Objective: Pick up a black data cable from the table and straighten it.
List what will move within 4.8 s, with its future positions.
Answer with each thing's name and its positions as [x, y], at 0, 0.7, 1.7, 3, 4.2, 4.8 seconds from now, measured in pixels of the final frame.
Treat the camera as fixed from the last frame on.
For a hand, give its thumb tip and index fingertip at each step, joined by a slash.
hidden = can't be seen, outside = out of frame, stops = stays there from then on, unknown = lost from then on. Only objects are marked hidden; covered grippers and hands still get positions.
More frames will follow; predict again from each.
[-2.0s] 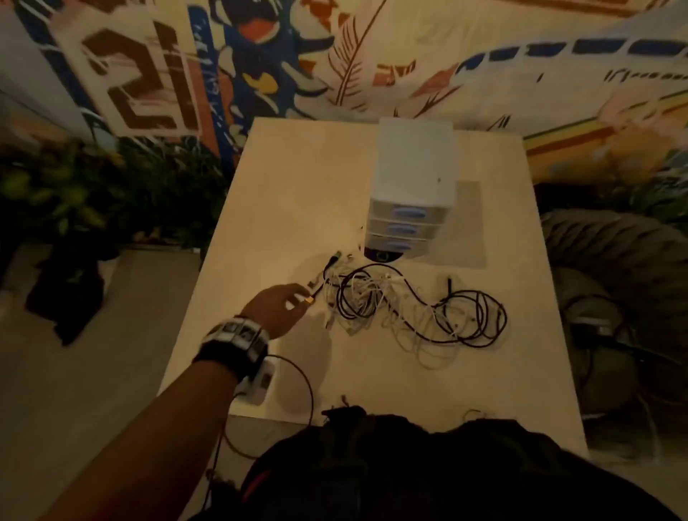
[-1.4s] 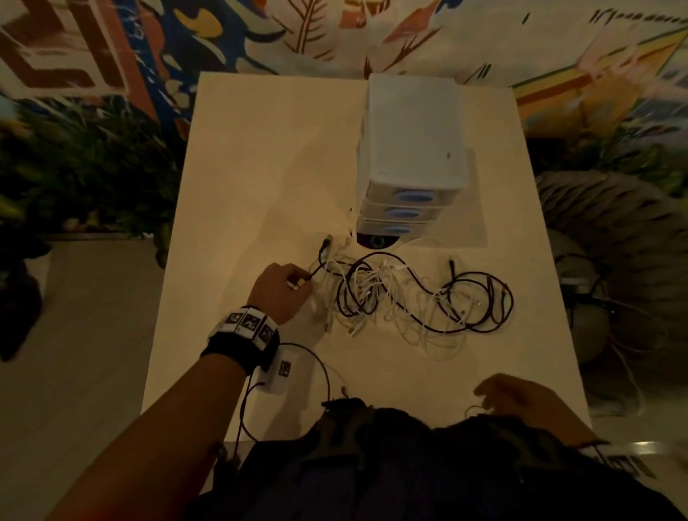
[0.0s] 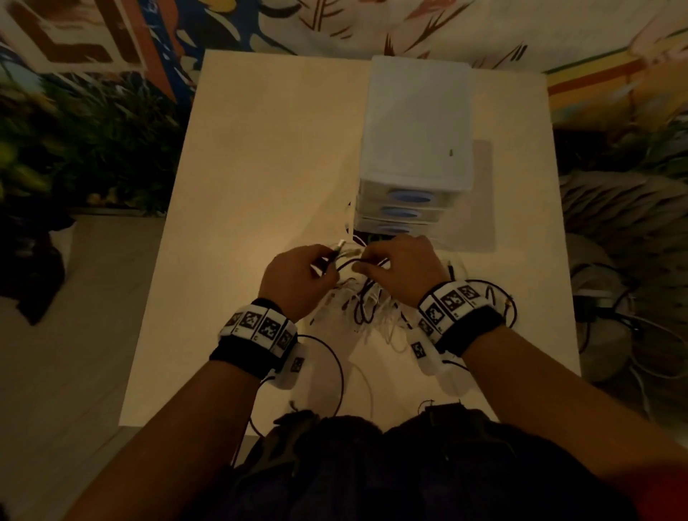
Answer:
black data cable with gold plugs: [486, 283] [357, 237] [419, 326] [433, 271] [388, 269] [394, 229]
tangled bundle of mostly white cables: [368, 301] [371, 285] [371, 285] [379, 301] [372, 292] [359, 290]
left hand: [335, 264]/[335, 252] [338, 245]/[341, 251] [346, 227]/[354, 227] [369, 279]/[369, 268] [353, 260]/[356, 261] [345, 298]/[338, 297]
right hand: [354, 261]/[358, 259] [383, 238]/[384, 227] [379, 271]/[380, 252] [407, 245]/[397, 241] [377, 249]/[377, 252] [376, 245]/[378, 252]

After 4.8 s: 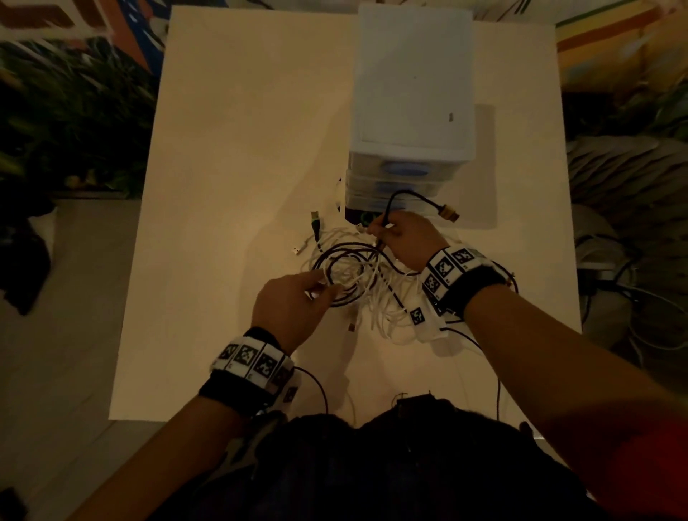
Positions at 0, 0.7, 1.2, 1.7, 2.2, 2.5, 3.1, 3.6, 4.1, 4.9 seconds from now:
black data cable with gold plugs: [389, 206] [412, 220] [408, 214] [403, 212] [399, 212] [370, 241] [370, 204] [340, 194] [351, 201] [351, 189]
tangled bundle of mostly white cables: [353, 274] [353, 266] [356, 264] [358, 254] [355, 263] [356, 266] [366, 283] [339, 289] [362, 284] [362, 284]
left hand: [337, 283]/[330, 282] [308, 234]/[311, 240] [332, 271]/[336, 250] [364, 281]/[342, 270] [330, 246]/[322, 251] [318, 218]/[325, 245] [362, 271]/[359, 267] [332, 247]/[340, 242] [339, 274]/[338, 268] [270, 238]/[269, 267]
right hand: [370, 224]/[372, 232] [374, 239]/[377, 234] [377, 227]/[371, 232] [375, 222]/[370, 233] [367, 226]/[375, 244] [380, 246]/[379, 231] [359, 226]/[351, 227] [332, 274]/[334, 269] [342, 249]/[335, 249] [394, 289]/[395, 292]

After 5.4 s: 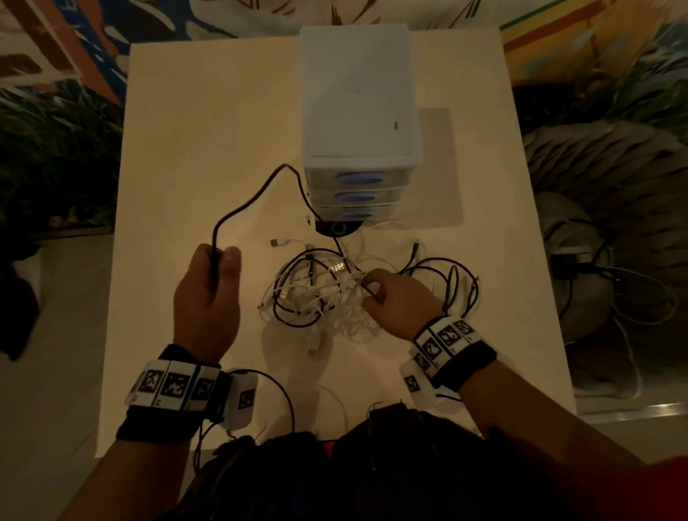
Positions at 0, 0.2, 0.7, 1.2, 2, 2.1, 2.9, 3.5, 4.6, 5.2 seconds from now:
black data cable with gold plugs: [306, 201] [309, 209] [351, 245] [431, 258] [440, 254] [434, 253] [378, 249] [372, 183] [366, 212] [360, 214]
tangled bundle of mostly white cables: [314, 288] [314, 288] [314, 288] [314, 288] [350, 293] [344, 298] [340, 303] [334, 294] stops
left hand: [231, 252]/[231, 278] [210, 256]/[217, 286] [229, 312]/[229, 323] [343, 250]/[340, 222] [351, 252]/[355, 243] [335, 244]/[341, 228] [339, 249]/[341, 243] [309, 276]/[318, 285] [242, 253]/[216, 243] [221, 268]/[206, 241]
right hand: [364, 298]/[364, 287] [376, 287]/[373, 284] [400, 280]/[401, 284] [387, 295]/[387, 293] [358, 264]/[358, 260] [366, 266]/[360, 250] [367, 261]/[360, 235] [406, 187]/[392, 185] [378, 299]/[382, 302] [372, 292]/[370, 284]

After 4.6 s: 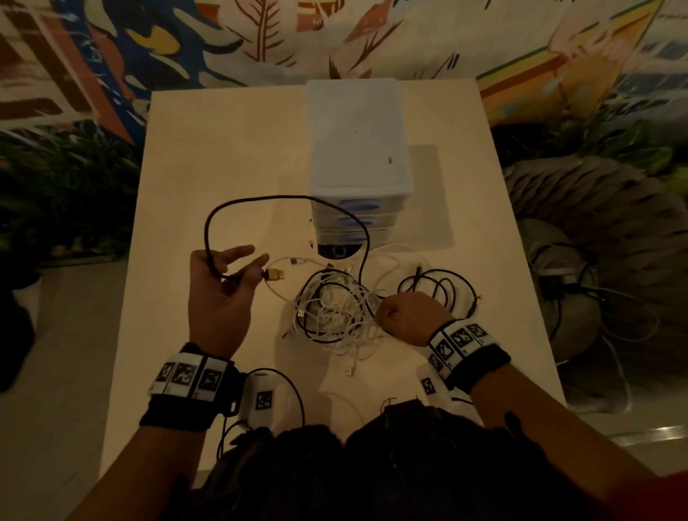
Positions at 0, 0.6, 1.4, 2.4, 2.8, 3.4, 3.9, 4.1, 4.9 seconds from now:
black data cable with gold plugs: [365, 234] [359, 237] [421, 277] [420, 279] [421, 279] [412, 284] [425, 279] [423, 280] [429, 281]
tangled bundle of mostly white cables: [335, 308] [335, 308] [359, 317] [354, 307] [354, 307] [340, 307] stops
left hand: [254, 271]/[233, 261] [232, 287]/[219, 261] [370, 312]/[360, 300] [352, 325]/[360, 305] [353, 318]/[355, 309] [339, 303]/[339, 292] [333, 310]/[334, 298] [339, 314]/[340, 299] [338, 301]/[335, 296]
right hand: [378, 316]/[381, 319] [372, 308]/[370, 302] [376, 306]/[378, 313] [385, 325]/[377, 322] [359, 324]/[360, 315] [402, 345]/[392, 343] [359, 313]/[366, 309] [349, 313]/[351, 301] [352, 311]/[351, 276]

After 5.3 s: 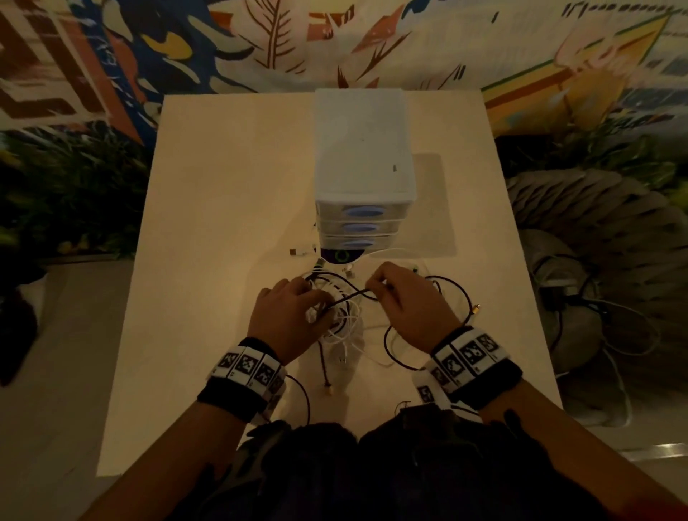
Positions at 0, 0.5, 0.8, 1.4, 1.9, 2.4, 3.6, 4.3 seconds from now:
black data cable with gold plugs: [365, 291] [388, 306] [421, 285] [396, 299] [412, 285] [410, 288] [419, 303] [422, 297]
left hand: [334, 314]/[330, 304] [325, 316]/[325, 308] [319, 318]/[320, 308] [316, 304]/[326, 300] [325, 305]/[319, 315] [327, 320]/[330, 308] [292, 268]/[300, 278] [205, 232]/[229, 246]
right hand: [371, 281]/[374, 288] [401, 292]/[386, 285] [343, 304]/[356, 323] [412, 294]/[407, 307] [379, 323]/[383, 332] [391, 319]/[394, 325] [509, 253]/[494, 246] [437, 331]/[440, 328]

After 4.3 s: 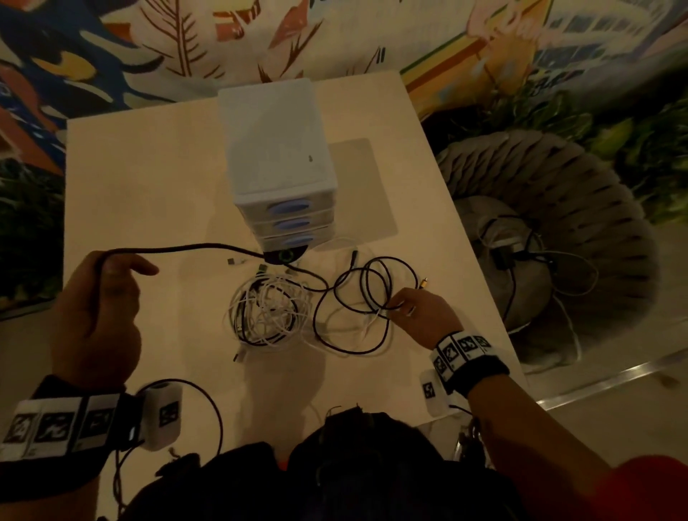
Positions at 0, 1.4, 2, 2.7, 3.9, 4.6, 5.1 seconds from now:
black data cable with gold plugs: [360, 281] [386, 284] [392, 293] [421, 305] [367, 241] [373, 250] [368, 203]
left hand: [100, 259]/[139, 269] [350, 382]/[363, 383] [329, 279]/[335, 284] [375, 255]/[372, 254] [294, 198]/[306, 209] [295, 239]/[308, 241] [377, 255]/[364, 224]
right hand: [389, 311]/[392, 308] [368, 286]/[365, 319] [459, 298]/[447, 326] [490, 321]/[478, 332] [435, 291]/[428, 288] [386, 227]/[382, 233] [368, 231]/[368, 230]

